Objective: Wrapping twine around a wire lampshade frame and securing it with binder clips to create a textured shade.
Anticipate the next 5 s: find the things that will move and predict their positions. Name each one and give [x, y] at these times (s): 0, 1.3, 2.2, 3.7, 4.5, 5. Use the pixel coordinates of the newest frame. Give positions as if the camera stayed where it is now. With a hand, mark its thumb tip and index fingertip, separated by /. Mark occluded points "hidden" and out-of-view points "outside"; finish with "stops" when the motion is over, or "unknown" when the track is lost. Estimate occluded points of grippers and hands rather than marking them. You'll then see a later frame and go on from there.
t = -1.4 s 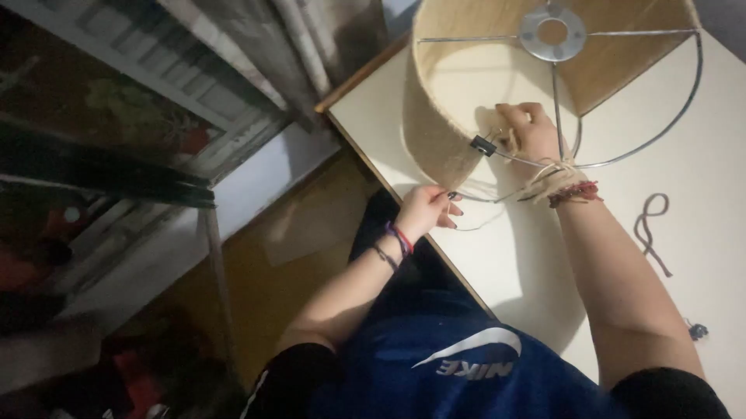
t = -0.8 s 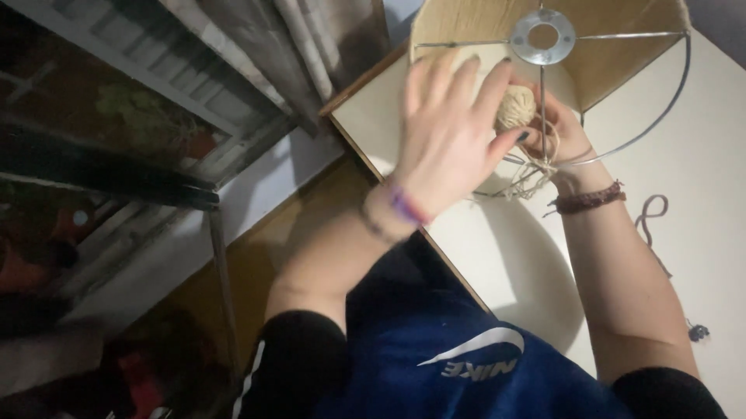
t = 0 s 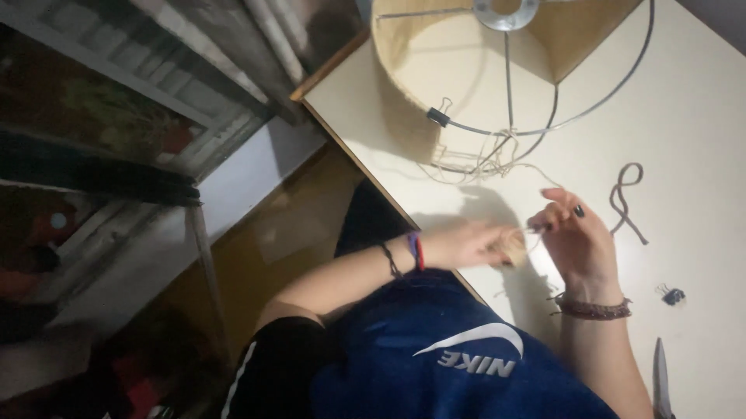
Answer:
twine-wrapped wire lampshade: [507, 58] [482, 40] [536, 58] [531, 65] [529, 67] [514, 41]
ball of beige twine: [508, 247] hidden [475, 100] [474, 217] [462, 237] [498, 192]
left hand: [509, 261]/[522, 240] [481, 123]/[482, 137] [448, 173]/[454, 162] [482, 215]/[484, 211] [455, 160]/[462, 153] [470, 90]/[479, 88]
right hand: [569, 212]/[545, 195] [462, 125]/[486, 86] [471, 109]/[476, 87] [463, 247]/[473, 183] [458, 249]/[449, 231] [491, 206]/[507, 181]

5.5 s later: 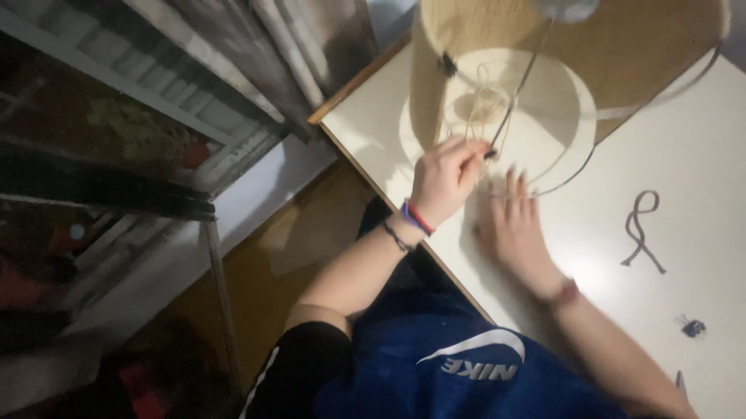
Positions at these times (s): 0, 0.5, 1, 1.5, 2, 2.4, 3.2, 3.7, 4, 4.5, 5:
twine-wrapped wire lampshade: [548, 70] [549, 81] [545, 106] stops
ball of beige twine: [480, 107] [467, 112] [509, 86] [512, 268] [476, 236] [480, 241] [480, 241] [537, 233] [551, 239] [551, 246] [541, 247]
left hand: [481, 151]/[490, 148] [465, 181]/[471, 179] [523, 106]/[499, 69] [511, 292]/[540, 270] [498, 268]/[477, 214] [489, 255]/[477, 222] [487, 257]/[497, 225] [419, 206]/[428, 198] [396, 221]/[412, 190] [401, 191]/[411, 210] [501, 258]/[506, 258]
right hand: [476, 225]/[490, 182] [467, 125]/[465, 97] [505, 121]/[504, 118] [580, 220]/[576, 210] [501, 251]/[507, 247] [497, 251]/[506, 246] [508, 249]/[511, 245] [551, 247]/[557, 239] [561, 250]/[572, 244] [560, 255]/[571, 250] [552, 257]/[566, 254]

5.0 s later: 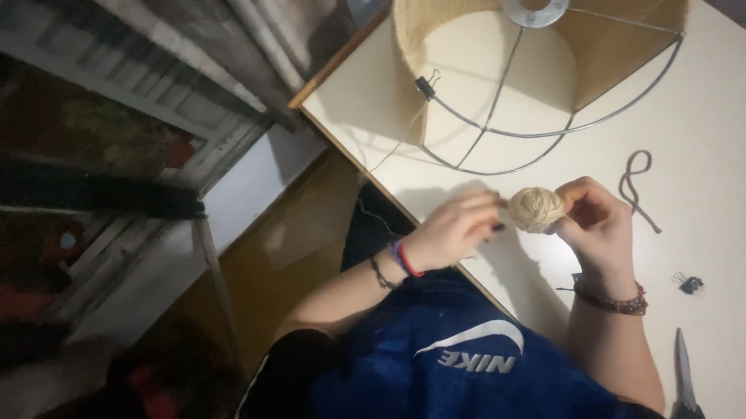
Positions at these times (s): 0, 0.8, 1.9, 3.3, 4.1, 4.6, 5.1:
twine-wrapped wire lampshade: [530, 58] [530, 58] [530, 58] [530, 58] [509, 37] [501, 26] [531, 42]
ball of beige twine: [535, 209] [539, 213] [560, 203] stops
left hand: [495, 224]/[500, 225] [518, 252]/[526, 183] [404, 152]/[405, 138] [424, 160]/[439, 162] [455, 171]/[464, 167] [463, 173]/[468, 180] [470, 179]/[469, 187]
right hand: [547, 219]/[560, 214] [563, 223]/[562, 216] [461, 137]/[461, 119] [481, 190]/[477, 169] [488, 172]/[480, 164] [504, 174]/[506, 175] [506, 154]/[500, 179]

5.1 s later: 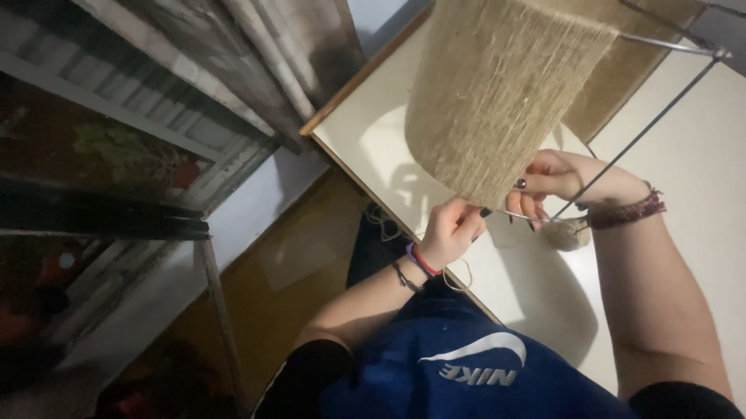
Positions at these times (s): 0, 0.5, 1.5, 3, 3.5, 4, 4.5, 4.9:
twine-wrapped wire lampshade: [548, 93] [557, 94] [578, 88] [566, 62] [564, 63] [562, 65] [567, 61] [554, 65]
left hand: [481, 209]/[480, 216] [449, 218]/[446, 224] [605, 16]/[556, 69] [478, 203]/[496, 208] [499, 191]/[515, 181] [505, 196]/[513, 203] [493, 179]/[509, 181] [491, 188]/[508, 188]
right hand: [518, 188]/[511, 210] [512, 196]/[525, 220] [670, 46]/outside [683, 56]/[651, 90] [676, 61]/[648, 95] [575, 75]/[569, 89] [628, 254]/[613, 265] [677, 174]/[673, 176]

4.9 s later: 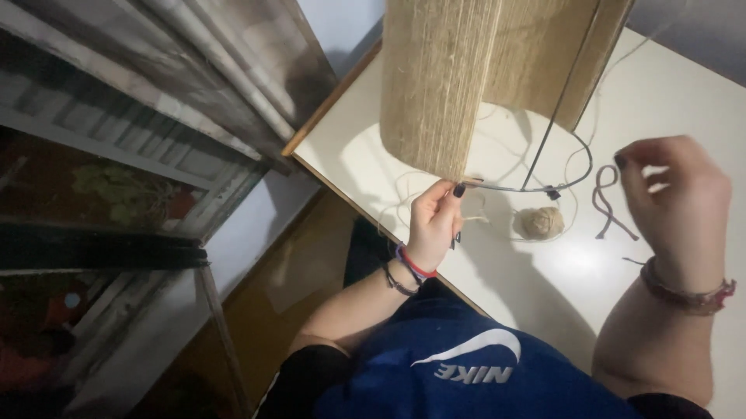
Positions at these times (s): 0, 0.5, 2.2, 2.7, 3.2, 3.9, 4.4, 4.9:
twine-wrapped wire lampshade: [495, 70] [500, 81] [484, 87] [485, 94] [486, 96] [483, 98] [482, 96] [486, 86]
ball of beige twine: [541, 222] [541, 222] [541, 222] [471, 178] hidden hidden hidden [477, 118]
left hand: [459, 187]/[476, 186] [457, 194]/[474, 195] [448, 211]/[458, 214] [446, 211]/[457, 214] [438, 214]/[449, 218] [443, 214]/[451, 219] [434, 217]/[440, 219] [374, 142]/[382, 137]
right hand: [628, 158]/[625, 159] [582, 212]/[577, 212] [697, 162]/[684, 147] [505, 230]/[498, 206] [452, 181]/[452, 144] [458, 146]/[466, 119] [491, 111]/[486, 100] [477, 127]/[484, 112]

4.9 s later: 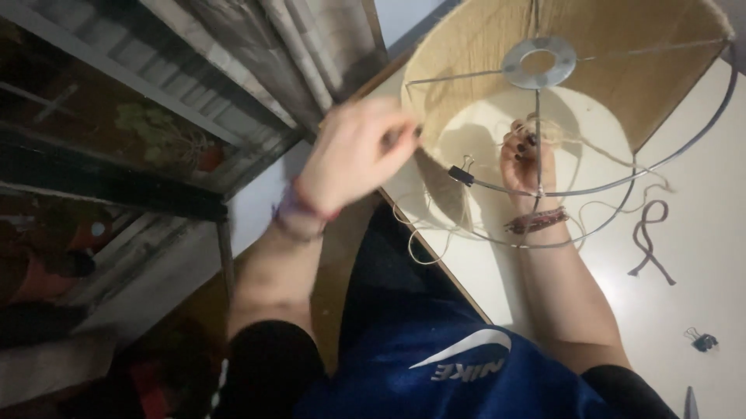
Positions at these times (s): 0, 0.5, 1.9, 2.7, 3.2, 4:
ball of beige twine: [530, 134] [536, 139] hidden [577, 219] [592, 238] [592, 238]
left hand: [422, 142]/[431, 138] [501, 166]/[539, 142] outside [585, 236]/[585, 206] [475, 216]/[487, 207] [491, 218]/[494, 217]
right hand: [527, 143]/[538, 128] [540, 130]/[531, 137] [586, 193]/[589, 191] [597, 232]/[583, 220] [607, 297]/[614, 306] [501, 253]/[514, 225]

